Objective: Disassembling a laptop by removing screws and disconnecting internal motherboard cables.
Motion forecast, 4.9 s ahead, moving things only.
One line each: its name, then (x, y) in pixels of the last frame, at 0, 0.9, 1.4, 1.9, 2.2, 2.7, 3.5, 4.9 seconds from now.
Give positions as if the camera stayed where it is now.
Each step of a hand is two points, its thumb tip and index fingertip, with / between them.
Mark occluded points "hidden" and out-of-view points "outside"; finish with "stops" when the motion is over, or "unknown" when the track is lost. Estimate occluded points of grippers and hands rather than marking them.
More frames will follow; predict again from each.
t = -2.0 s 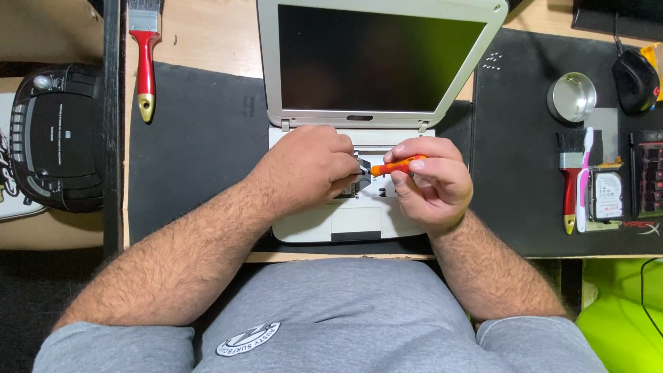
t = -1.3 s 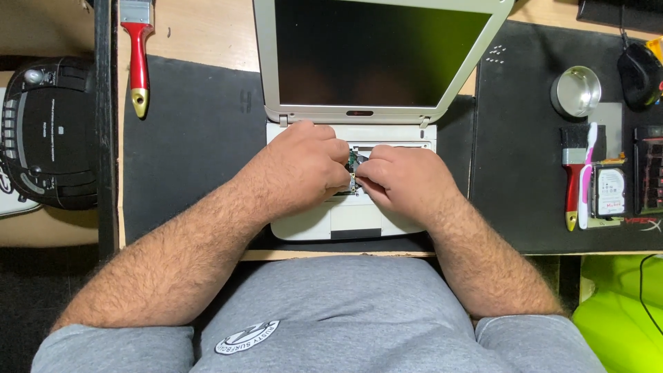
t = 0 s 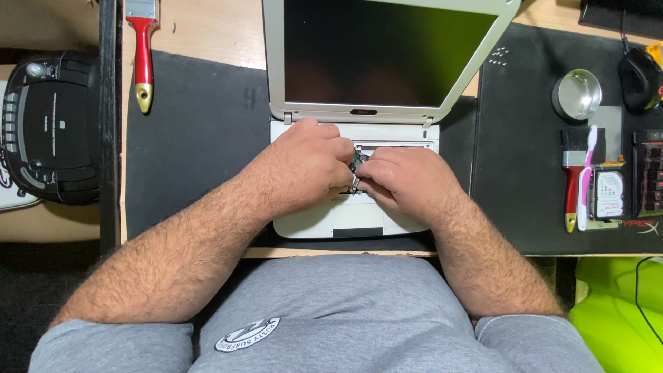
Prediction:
orange screwdriver: hidden hidden hidden (442, 163) (438, 164) (436, 175) (429, 159) (433, 162)
small wireless card: (355, 183) (382, 167) (385, 160) (388, 154) (392, 156) stops
left hand: (349, 179)/(347, 176) (376, 168)/(375, 168) (390, 176)/(390, 171) (382, 162)/(381, 146) (386, 165)/(386, 144) (391, 165)/(391, 148) (388, 168)/(386, 151) (388, 169)/(387, 144)
right hand: (358, 181)/(362, 173) (383, 180)/(378, 169) (396, 173)/(392, 167) (409, 151)/(413, 151) (401, 155)/(407, 153) (403, 156)/(405, 156) (397, 155)/(403, 149) (395, 168)/(404, 149)

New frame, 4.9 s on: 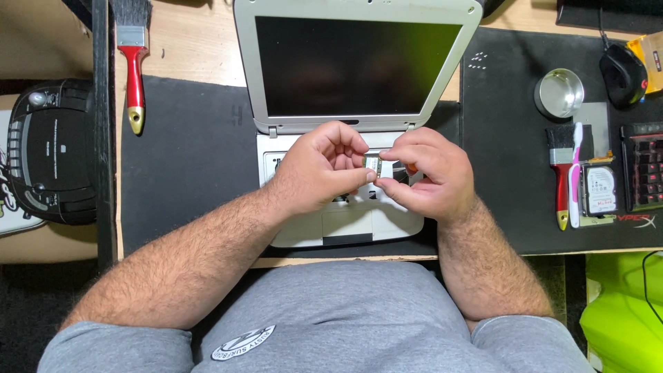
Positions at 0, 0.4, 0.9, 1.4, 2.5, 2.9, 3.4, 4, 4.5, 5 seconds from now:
orange screwdriver: (411, 167) (416, 164) (447, 154) (517, 112) (518, 60) (517, 54) stops
small wireless card: (373, 166) (377, 164) (409, 148) (489, 94) (503, 44) stops
left hand: (369, 176)/(367, 152) (369, 179)/(375, 152) (365, 181)/(374, 143) (366, 177)/(372, 158) (368, 185)/(367, 168) stops
right hand: (376, 175)/(383, 156) (379, 174)/(387, 153) (410, 153)/(420, 137) (485, 104)/(504, 92) (499, 48)/(514, 47) (495, 44)/(508, 49) (495, 47)/(507, 48) (493, 47)/(507, 48) (506, 55)/(509, 51) (501, 45)/(502, 55)

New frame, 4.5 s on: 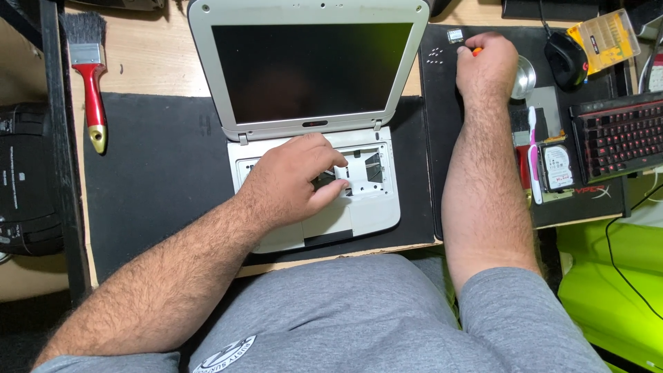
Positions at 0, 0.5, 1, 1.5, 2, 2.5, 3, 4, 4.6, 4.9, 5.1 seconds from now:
orange screwdriver: (478, 51) (475, 47) (490, 83) (463, 124) (468, 131) stops
left hand: (345, 183)/(340, 166) (347, 186)/(343, 169) (328, 190)/(319, 185) (332, 233)/(332, 198) (324, 247)/(326, 197) (296, 256)/(288, 190) (284, 261)/(265, 212) (288, 253)/(266, 210) (294, 257)/(263, 210) (287, 253)/(266, 208) (293, 255)/(244, 186)
right hand: (463, 49)/(464, 45) (457, 41)/(459, 50) (489, 91)/(478, 69) (452, 124)/(462, 99) (360, 241)/(362, 205) (358, 239)/(359, 200) (322, 248)/(316, 199) (301, 255)/(311, 204) (302, 252)/(309, 208) (305, 251)/(308, 208) (307, 250)/(308, 206)

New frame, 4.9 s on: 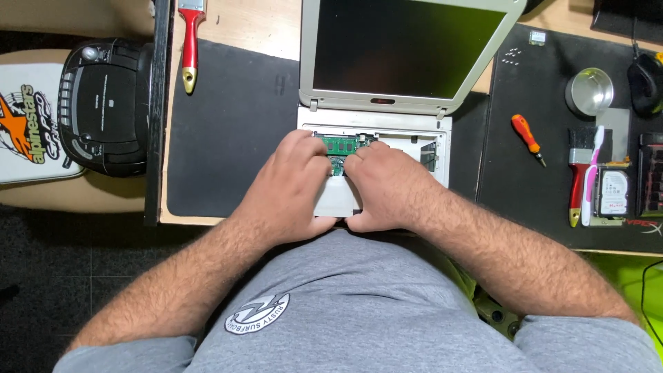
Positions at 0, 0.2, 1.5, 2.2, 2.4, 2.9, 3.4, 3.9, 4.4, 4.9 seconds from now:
left hand: (332, 216)/(323, 171) (338, 219)/(309, 146) (335, 194)/(301, 127) (337, 196)/(298, 127) (336, 198)/(298, 127) (334, 198)/(298, 127) (334, 201)/(300, 129) (331, 198)/(302, 132) (319, 183)/(312, 128) (299, 184)/(304, 174)
right hand: (350, 218)/(359, 179) (351, 217)/(359, 178) (380, 221)/(373, 183) (396, 193)/(380, 172) (420, 199)/(400, 174) (427, 206)/(400, 176) (327, 241)/(328, 175) (331, 227)/(336, 184) (318, 233)/(327, 199) (321, 245)/(308, 189)

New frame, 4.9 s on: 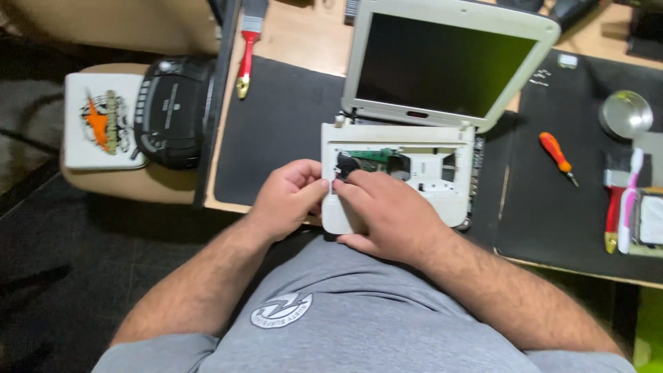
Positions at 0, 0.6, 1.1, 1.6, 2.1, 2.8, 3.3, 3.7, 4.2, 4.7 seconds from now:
orange screwdriver: (557, 156) (557, 156) (557, 156) (557, 156) (557, 156) (557, 156) (557, 156) (557, 156) (557, 156) (547, 148)
white laptop palm rest cover: (396, 177) (358, 165) (229, 112) (248, 104) (252, 112) (259, 100) (260, 88) stops
left hand: (328, 181)/(334, 173) (281, 195)/(288, 192) (206, 191)/(202, 179) (229, 180)/(223, 171) (234, 189)/(233, 191) (238, 172)/(239, 182) (234, 173)/(230, 161) (326, 216)/(322, 196) (380, 220)/(390, 176) (376, 221)/(387, 174)
right hand: (344, 237)/(336, 184) (447, 208)/(473, 150) (447, 207)/(459, 188) (459, 201)/(468, 195) (451, 206)/(458, 200) unknown

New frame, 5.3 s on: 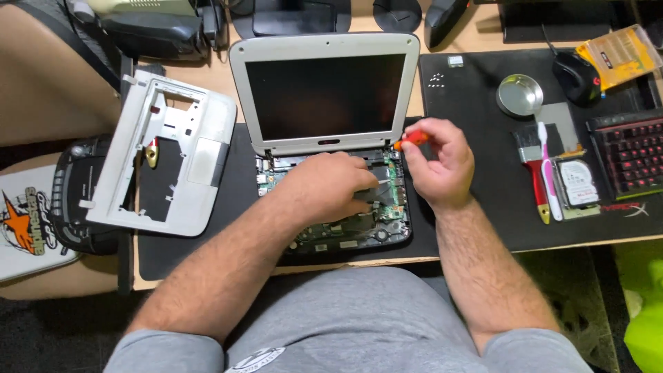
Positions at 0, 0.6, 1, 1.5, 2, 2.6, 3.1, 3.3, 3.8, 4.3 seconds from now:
orange screwdriver: (412, 139) (401, 144) (399, 144) (396, 138) (393, 135) (403, 137) (395, 143) (400, 142) stops
left hand: (365, 210)/(368, 190) (356, 221)/(361, 204) (358, 226)/(364, 205) stops
right hand: (401, 142)/(417, 127) (395, 146)/(408, 133) (395, 145)/(406, 135) (409, 130)/(400, 127) (408, 127)/(395, 119) (402, 139)/(413, 120) (403, 139)/(398, 131) (389, 139)/(398, 126) (399, 139)/(395, 120) (390, 143)/(401, 117)

